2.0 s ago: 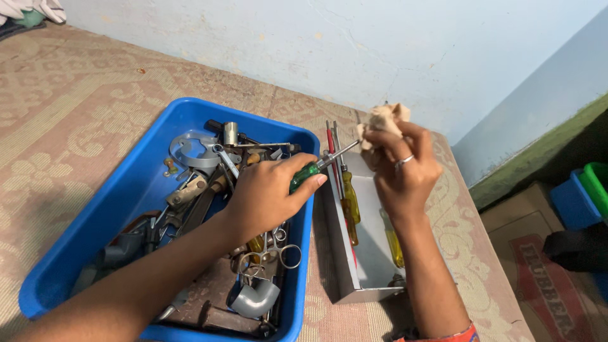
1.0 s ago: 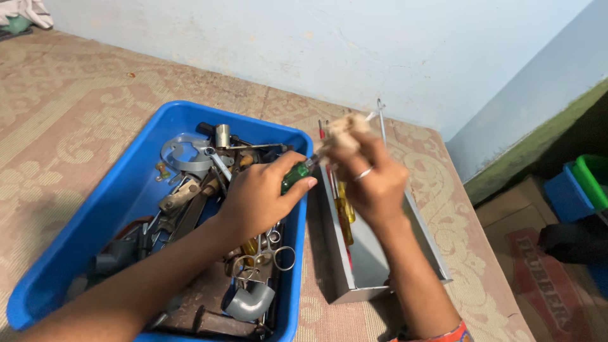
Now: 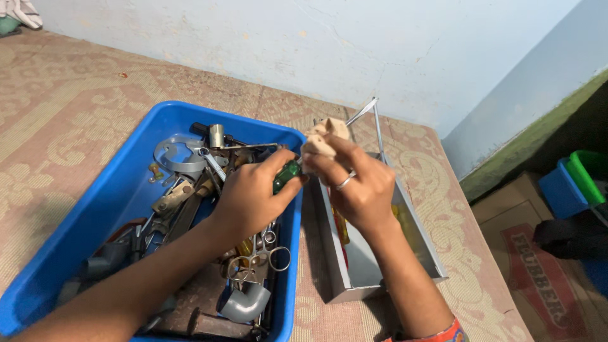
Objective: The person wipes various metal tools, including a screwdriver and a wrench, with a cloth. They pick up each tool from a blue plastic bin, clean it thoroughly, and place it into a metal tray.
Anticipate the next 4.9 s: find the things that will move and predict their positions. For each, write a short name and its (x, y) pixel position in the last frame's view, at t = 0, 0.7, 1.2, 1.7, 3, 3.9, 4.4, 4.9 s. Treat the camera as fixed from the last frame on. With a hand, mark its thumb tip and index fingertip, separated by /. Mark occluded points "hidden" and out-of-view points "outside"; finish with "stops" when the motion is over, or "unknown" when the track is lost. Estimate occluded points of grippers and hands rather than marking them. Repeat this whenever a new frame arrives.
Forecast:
beige cloth: (324, 141) (370, 122) (346, 130) (326, 139) (323, 139) (325, 139) (338, 132) (362, 123)
right hand: (318, 167)/(315, 162) (353, 134)/(360, 124) (334, 150)/(336, 139) (319, 168)/(316, 159) (321, 167)/(316, 160) (323, 168)/(317, 161) (333, 153)/(331, 145) (348, 141)/(353, 129)

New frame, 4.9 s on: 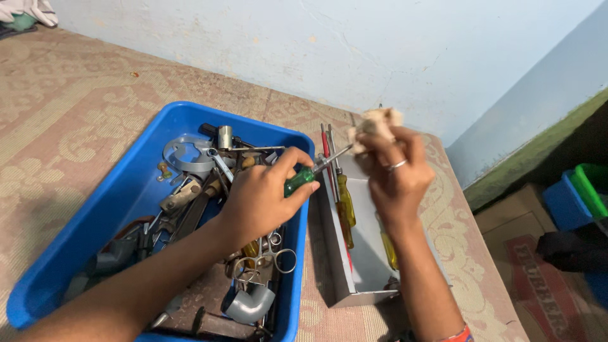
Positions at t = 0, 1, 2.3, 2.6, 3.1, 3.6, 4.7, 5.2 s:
green-handled screwdriver: (330, 161) (331, 161) (331, 159) (331, 159) (332, 161) (327, 160) (345, 168) (306, 128)
beige cloth: (374, 129) (380, 129) (381, 128) (381, 127) (398, 125) (372, 136) (351, 147) (322, 158)
left hand: (316, 186)/(306, 167) (318, 190)/(307, 168) (317, 179)/(313, 166) (315, 179)/(312, 166) (317, 180)/(311, 169) (309, 180)/(306, 173) (321, 196)/(313, 180) (298, 162)/(296, 158)
right hand: (359, 147)/(366, 135) (363, 148)/(370, 137) (362, 142)/(369, 134) (377, 145)/(375, 133) (387, 134)/(394, 126) (375, 147)/(377, 128) (361, 164)/(352, 129) (336, 166)/(334, 146)

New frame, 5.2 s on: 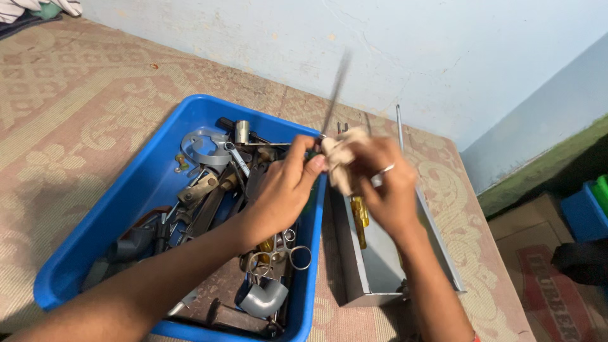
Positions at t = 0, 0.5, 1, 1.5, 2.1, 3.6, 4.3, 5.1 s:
green-handled screwdriver: (326, 126) (297, 110) (288, 149) (294, 149) (292, 145) (358, 172) stops
beige cloth: (343, 156) (333, 156) (366, 137) (353, 138) (358, 141) (394, 161) (382, 141) (377, 138)
open-ended steel wrench: hidden hidden hidden hidden hidden hidden (284, 180) (303, 145)
left hand: (318, 159)/(316, 155) (315, 140)/(313, 132) (320, 148)/(320, 140) (327, 153)/(327, 152) (319, 152)/(320, 146) (318, 151)/(314, 121) (285, 194)/(262, 179) (301, 150)/(297, 155)
right hand: (356, 164)/(355, 144) (344, 175)/(333, 157) (365, 158)/(363, 137) (345, 174)/(341, 150) (353, 165)/(348, 133) (391, 168)/(384, 160) (385, 159)/(382, 133) (376, 154)/(371, 136)

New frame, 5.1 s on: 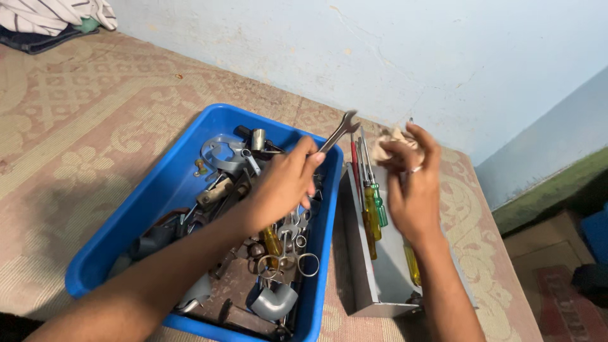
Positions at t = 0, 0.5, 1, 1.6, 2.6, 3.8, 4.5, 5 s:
beige cloth: (393, 147) (363, 158) (406, 148) (416, 140) (364, 164) (347, 173) (372, 167) (357, 178)
open-ended steel wrench: (321, 153) (347, 168) (359, 181) (363, 177) (347, 171) (340, 181) (348, 191) (344, 183)
left hand: (319, 158)/(315, 163) (348, 189)/(356, 153) (355, 186)/(379, 159) (355, 188)/(375, 156) (335, 159)/(350, 200) (325, 157)/(362, 155) (338, 163)/(378, 183) (323, 156)/(367, 159)
right hand: (393, 164)/(388, 145) (373, 180)/(357, 163) (401, 163)/(391, 151) (410, 161)/(403, 144) (368, 179)/(355, 173) (368, 187)/(355, 178) (377, 181)/(372, 173) (366, 193)/(352, 175)

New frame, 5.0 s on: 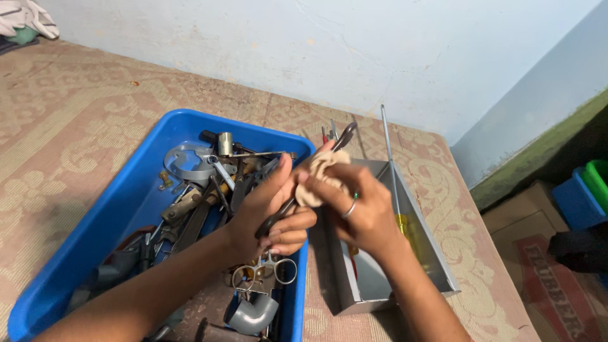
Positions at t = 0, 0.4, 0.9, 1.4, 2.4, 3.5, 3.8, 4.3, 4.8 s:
beige cloth: (321, 175) (327, 168) (335, 175) (348, 164) (327, 178) (336, 173) (351, 156) (333, 170) (351, 160)
open-ended steel wrench: (307, 181) (305, 183) (307, 186) (307, 183) (303, 187) (308, 198) (309, 191) stops
left hand: (281, 156)/(331, 155) (280, 157)/(332, 155) (283, 159)/(339, 160) (284, 161)/(331, 151) (284, 165)/(327, 156) (307, 227)/(330, 167) (308, 228)/(322, 148) (300, 229)/(332, 142) (293, 227)/(336, 145)
right hand: (333, 189)/(315, 173) (325, 187)/(321, 183) (351, 194)/(337, 178) (355, 176)/(356, 157) (334, 191)/(322, 183) (330, 183)/(334, 174) (355, 165)/(350, 153) (337, 184)/(328, 173) (346, 170)/(345, 161)

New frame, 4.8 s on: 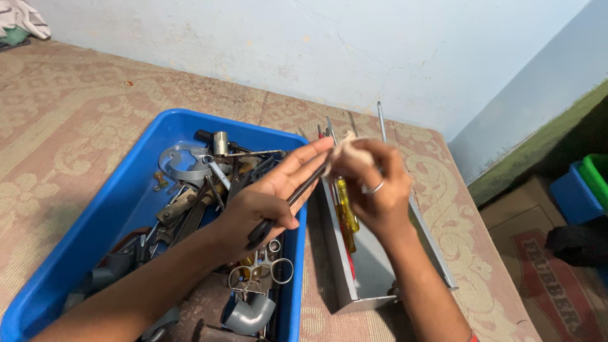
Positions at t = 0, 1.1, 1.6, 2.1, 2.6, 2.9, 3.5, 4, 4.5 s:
beige cloth: (347, 157) (339, 158) (354, 162) (357, 156) (352, 148) (332, 157) (331, 162) (337, 156) (344, 152)
open-ended steel wrench: (303, 189) (301, 186) (304, 189) (305, 188) (300, 186) (306, 173) stops
left hand: (288, 225)/(331, 142) (285, 216)/(317, 135) (285, 220)/(328, 140) (296, 221)/(342, 181) (281, 218)/(320, 174) (295, 203)/(298, 191) (281, 207)/(272, 197) (279, 206)/(270, 194) (274, 213)/(291, 168)
right hand: (342, 167)/(340, 158) (323, 176)/(323, 158) (340, 164)/(345, 147) (346, 155)/(352, 139) (353, 159)/(363, 142) (340, 172)/(342, 154) (339, 175)/(334, 160) (337, 179)/(330, 160) (336, 166)/(340, 148)

